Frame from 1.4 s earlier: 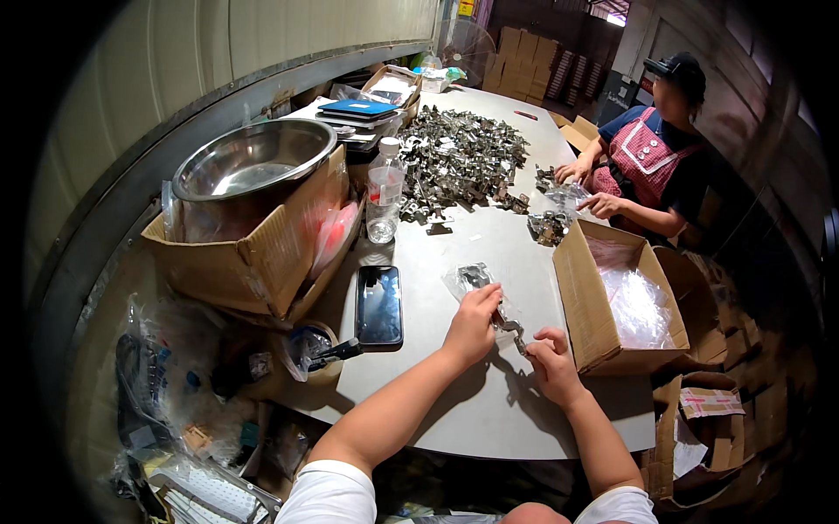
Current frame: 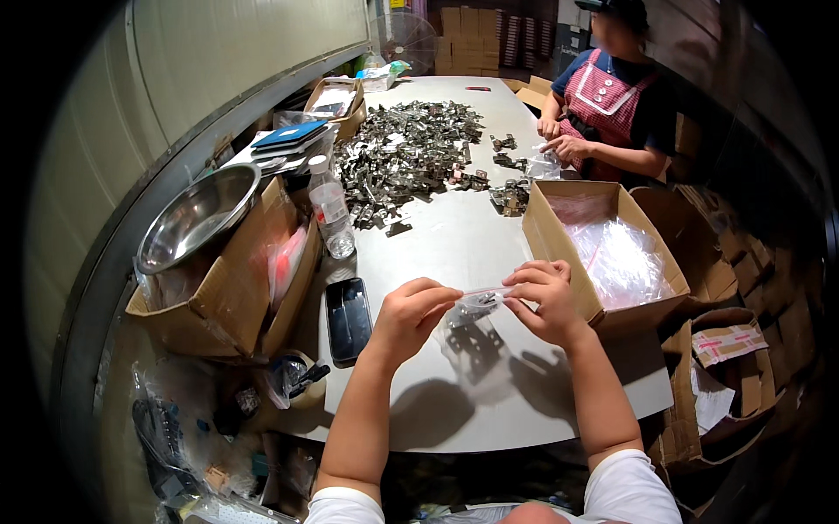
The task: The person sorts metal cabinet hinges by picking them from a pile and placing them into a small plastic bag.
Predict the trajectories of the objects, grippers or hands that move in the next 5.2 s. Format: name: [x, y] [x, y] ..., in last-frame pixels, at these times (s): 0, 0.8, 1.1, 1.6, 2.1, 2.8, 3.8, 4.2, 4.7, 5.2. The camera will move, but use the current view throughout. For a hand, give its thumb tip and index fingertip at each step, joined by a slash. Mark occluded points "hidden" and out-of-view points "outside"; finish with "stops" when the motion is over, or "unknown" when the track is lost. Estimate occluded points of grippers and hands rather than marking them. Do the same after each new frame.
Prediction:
small clear zip bag of hinges: [472, 327] [488, 356] [486, 362] [472, 331] [565, 294] hidden hidden hidden hidden hidden
stack of clear zip bags: [619, 259] [619, 259] [619, 259] [619, 259] [619, 259] [614, 263] [469, 291] [444, 316] [418, 299] [412, 297]
small clear zip bag: hidden hidden hidden hidden hidden hidden hidden hidden [628, 231] [486, 287]
left hand: [450, 306]/[453, 297] [476, 323]/[471, 322] [482, 331]/[476, 331] [432, 300]/[430, 306] [429, 288]/[428, 285] [450, 289]/[449, 288] [455, 293]/[442, 268] [424, 292]/[411, 264] [453, 323]/[439, 302] [454, 295]/[459, 296]
right hand: [506, 303]/[510, 300] [497, 333]/[503, 326] [497, 337]/[500, 330] [519, 306]/[520, 304] [607, 248]/[611, 245] [601, 278]/[604, 273] [466, 336]/[462, 333] [568, 301]/[581, 274] [634, 246]/[628, 241] [507, 275]/[502, 277]

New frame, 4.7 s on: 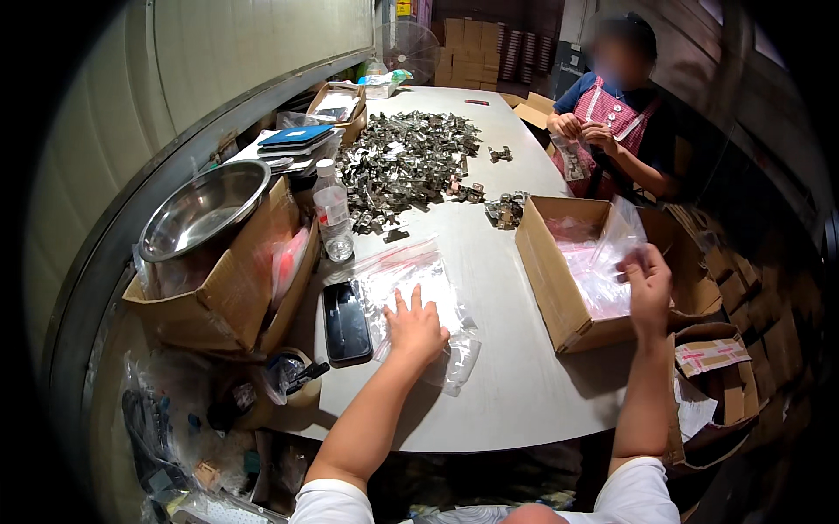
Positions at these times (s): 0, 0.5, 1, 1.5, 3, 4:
small clear zip bag: [617, 246] [482, 295] [468, 328] [476, 315] [407, 257] [454, 279]
left hand: [448, 329]/[435, 307] [452, 301]/[455, 302] [470, 310]/[469, 318] [452, 312]/[453, 323] [405, 291]/[410, 271] [466, 324]/[470, 287]
right hand: [623, 260]/[617, 256] [502, 284]/[497, 286] [470, 327]/[474, 304] [478, 327]/[474, 322] [466, 327]/[483, 315] [479, 332]/[490, 326]

